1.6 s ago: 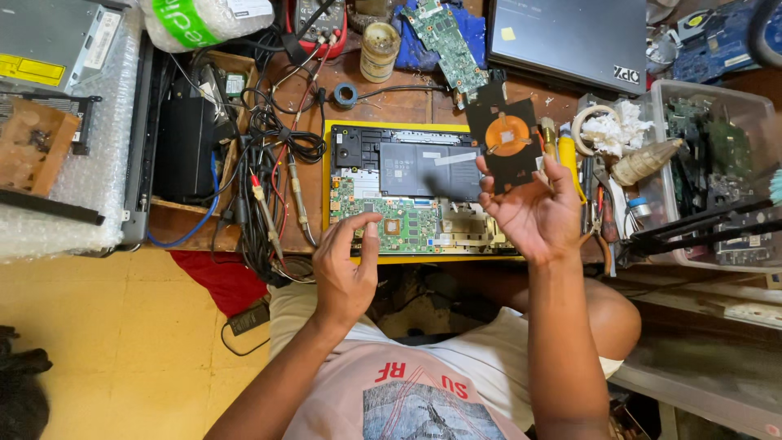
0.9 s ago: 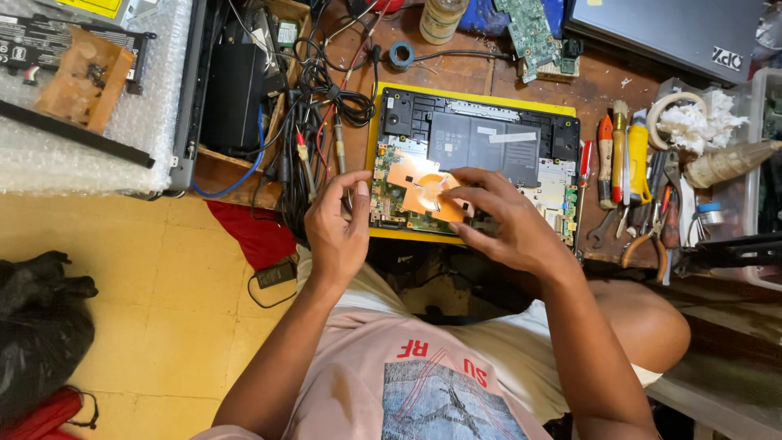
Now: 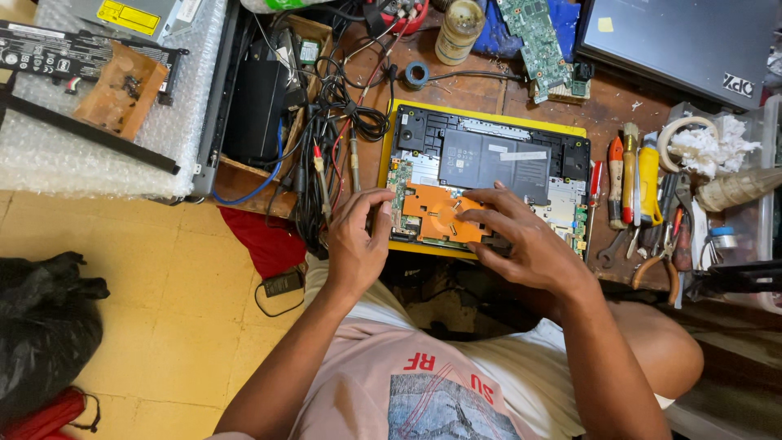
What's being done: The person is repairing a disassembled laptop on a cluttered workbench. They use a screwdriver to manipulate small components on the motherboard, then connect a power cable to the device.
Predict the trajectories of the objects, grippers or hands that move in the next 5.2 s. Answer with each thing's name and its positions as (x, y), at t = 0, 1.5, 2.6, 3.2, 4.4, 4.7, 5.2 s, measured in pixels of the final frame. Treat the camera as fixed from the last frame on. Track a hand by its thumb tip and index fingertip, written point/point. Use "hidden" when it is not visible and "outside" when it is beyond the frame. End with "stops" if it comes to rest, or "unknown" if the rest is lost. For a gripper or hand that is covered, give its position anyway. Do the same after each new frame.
copper heatsink plate: (441, 214) (449, 215) (461, 210) stops
left hand: (384, 204)/(394, 196) (406, 222)/(412, 203) (457, 251)/(459, 220) (461, 255)/(459, 223) (463, 256)/(452, 212) (454, 251)/(446, 209) (450, 250)/(440, 210)
right hand: (469, 248)/(455, 220) (471, 252)/(465, 225) (471, 245)/(481, 217) (463, 249)/(476, 217) (478, 238)/(480, 209) stops

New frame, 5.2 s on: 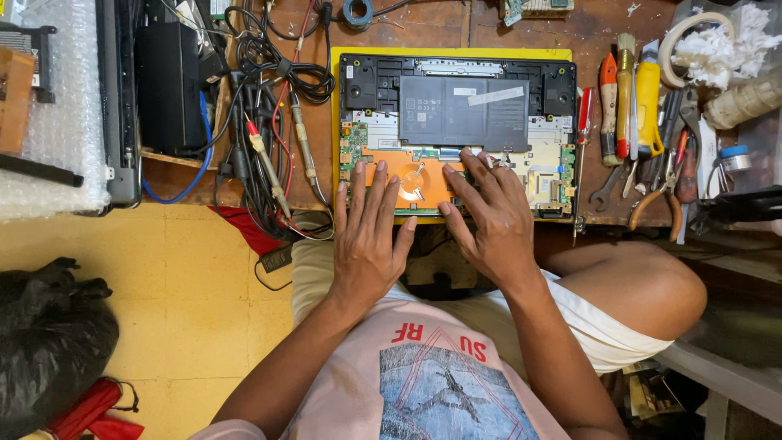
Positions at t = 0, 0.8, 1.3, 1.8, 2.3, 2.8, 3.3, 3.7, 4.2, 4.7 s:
copper heatsink plate: (412, 181) (399, 184) (396, 187) (418, 195) stops
red-handled screwdriver: (582, 143) (582, 143) (582, 143) (582, 143) (580, 146) (606, 135) (618, 38) (594, 119) (586, 129) (596, 132)
left hand: (417, 218)/(399, 174) (417, 224)/(396, 182) (391, 217)/(389, 190) (373, 216)/(389, 195) (386, 206)/(402, 188) (387, 211)/(404, 188) (494, 202)/(460, 131) (473, 188)/(466, 158) (469, 190)/(463, 167) (470, 194)/(472, 184)
right hand: (443, 201)/(445, 165) (442, 201)/(442, 168) (443, 203)/(443, 169) (598, 183)/(575, 181) (577, 190)/(591, 192) (613, 184)/(611, 186) (533, 120)/(544, 100) (539, 147)/(545, 137) (535, 154)/(545, 142) (536, 155)/(550, 150)

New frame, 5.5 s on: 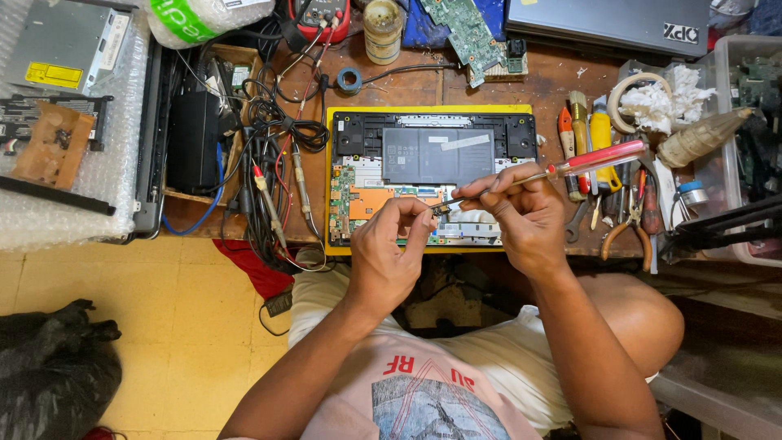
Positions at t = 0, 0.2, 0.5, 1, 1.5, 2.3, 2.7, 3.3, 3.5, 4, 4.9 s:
red-handled screwdriver: (545, 172) (543, 175) (535, 186) (532, 183) (532, 186) (543, 181) (485, 171) (431, 172) (419, 173) (417, 158) (410, 157)
left hand: (425, 214)/(429, 218) (421, 212)/(424, 218) (405, 205)/(414, 209) (378, 187)/(385, 185) (380, 192)/(387, 191) (376, 204)/(391, 194) (396, 238)/(395, 213) (402, 237)/(395, 213) (400, 200)/(388, 173) (383, 210)/(423, 189) (391, 177)/(414, 177)
right hand: (485, 191)/(499, 191) (482, 191)/(494, 192) (478, 192)/(490, 193) (482, 185)/(496, 185) (478, 187)/(494, 188) (489, 177)/(506, 180) (447, 181)/(452, 184) (411, 186)/(409, 184) (395, 185)/(407, 191) (398, 158)/(394, 119) (373, 163)/(389, 123)

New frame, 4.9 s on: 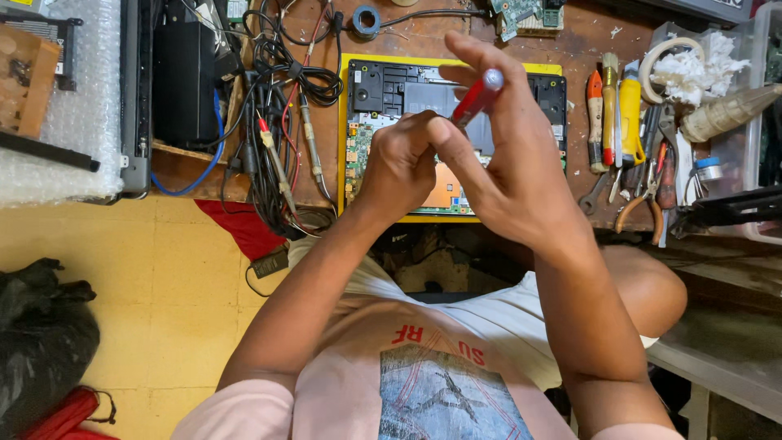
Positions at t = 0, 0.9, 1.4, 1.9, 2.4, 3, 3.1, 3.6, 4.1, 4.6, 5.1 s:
red-handled screwdriver: (462, 117) (543, 99) (584, 119) (593, 165) (606, 199) (565, 229) (569, 222) (596, 188) (585, 180) (572, 168) (554, 186)
left hand: (428, 139)/(458, 141) (457, 175)/(444, 126) (453, 176)/(458, 136) (471, 178)/(466, 150) (470, 180)/(473, 163) (453, 172)/(462, 169) (446, 170)/(457, 168) (403, 148)/(411, 155) (401, 150)/(410, 156) (403, 161)/(405, 159) (379, 167)/(383, 164)
right hand: (438, 123)/(461, 75) (561, 77)/(594, 74) (523, 138)/(518, 131) (506, 160)/(516, 159) (507, 170)/(511, 175) (490, 183)/(485, 193) (490, 181)/(486, 189) (516, 168)/(516, 172) (514, 166)/(514, 167) (505, 163)/(507, 163) (486, 175)/(488, 172)

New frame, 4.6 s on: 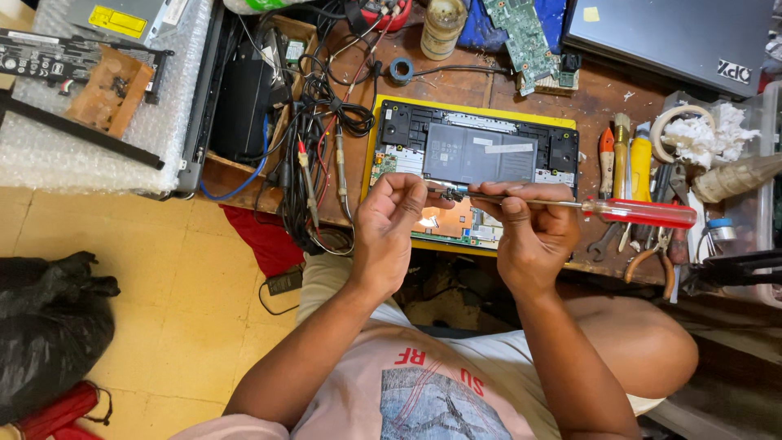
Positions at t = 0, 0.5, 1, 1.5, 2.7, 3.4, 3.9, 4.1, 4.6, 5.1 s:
red-handled screwdriver: (574, 205) (556, 219) (501, 171) (453, 178) (423, 185) (418, 175) (438, 163) (430, 162) (438, 175) (548, 171)
left hand: (422, 186)/(424, 185) (400, 188)/(404, 187) (347, 186)/(346, 163) (371, 199)/(373, 176) (419, 196)/(418, 194) (398, 187)/(411, 195) (431, 191)/(431, 186) (415, 185)/(424, 193) (408, 199)/(421, 205) (443, 218)/(450, 212)
right hand: (513, 196)/(516, 196) (495, 204)/(497, 202) (459, 179)/(461, 185) (424, 192)/(428, 195) (409, 179)/(439, 178) (405, 168)/(440, 163) (412, 166)/(442, 152) (404, 176)/(428, 138) (413, 166)/(446, 146) (581, 159)/(573, 146)

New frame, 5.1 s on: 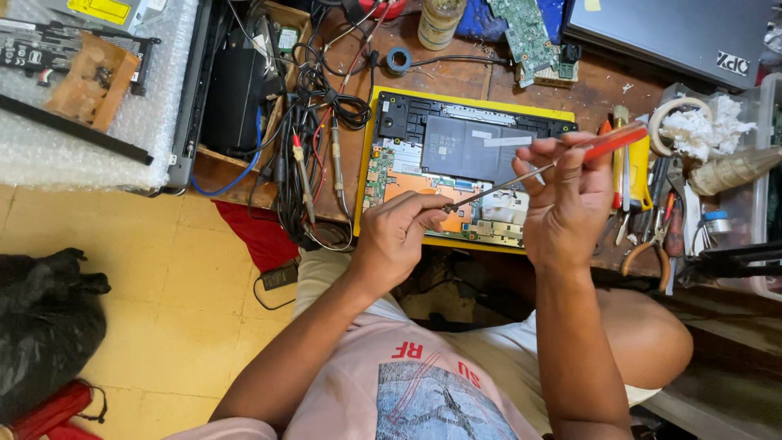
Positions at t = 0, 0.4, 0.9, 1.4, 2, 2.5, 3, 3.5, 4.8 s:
red-handled screwdriver: (550, 165) (566, 165) (563, 167) (566, 171) (568, 177) (567, 177) (567, 178) (571, 185) (606, 197)
left hand: (443, 213)/(451, 207) (450, 207)/(458, 189) (440, 208)/(455, 197) (456, 212)/(458, 198) (432, 214)/(446, 219) (431, 207)/(438, 202) (439, 208)/(447, 193) (442, 198)/(450, 199) (372, 166)/(374, 128)
right hand: (584, 152)/(575, 139) (508, 182)/(513, 169) (504, 184)/(510, 175) (506, 182)/(511, 179) (499, 188)/(508, 185) (500, 184)/(508, 184) (500, 183)/(508, 183) (494, 187)/(502, 188) (536, 189)/(543, 189)

